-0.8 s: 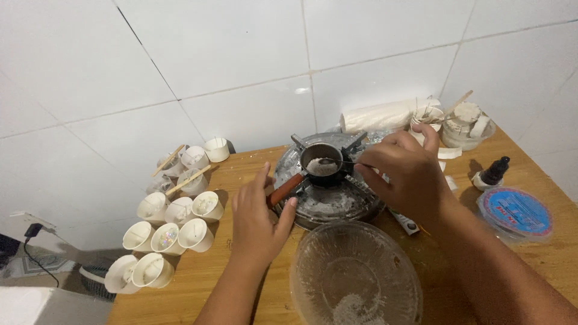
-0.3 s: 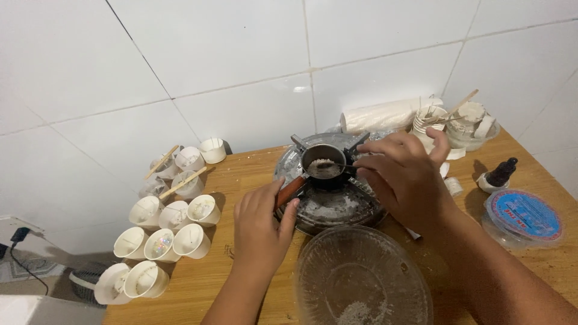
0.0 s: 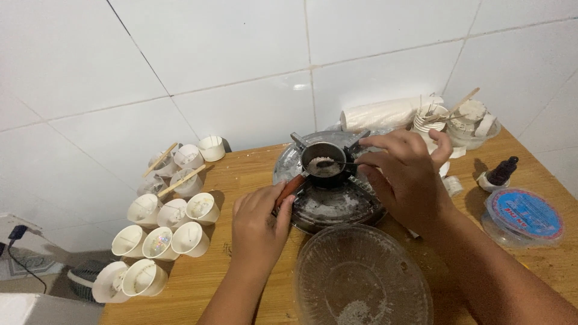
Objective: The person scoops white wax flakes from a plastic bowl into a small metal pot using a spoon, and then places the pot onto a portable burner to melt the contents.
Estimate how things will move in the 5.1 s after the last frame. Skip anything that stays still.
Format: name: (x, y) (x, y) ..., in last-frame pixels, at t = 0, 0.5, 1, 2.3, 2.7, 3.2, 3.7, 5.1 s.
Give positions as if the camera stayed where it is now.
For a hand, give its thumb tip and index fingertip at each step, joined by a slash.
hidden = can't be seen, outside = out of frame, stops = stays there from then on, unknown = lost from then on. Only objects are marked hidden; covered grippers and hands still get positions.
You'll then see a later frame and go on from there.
left hand: (290, 200)/(285, 183) (288, 200)/(286, 183) (290, 200)/(287, 183) (287, 201)/(283, 182) (287, 201)/(283, 184) (286, 201)/(284, 185) (287, 201)/(277, 175) (287, 200)/(279, 181)

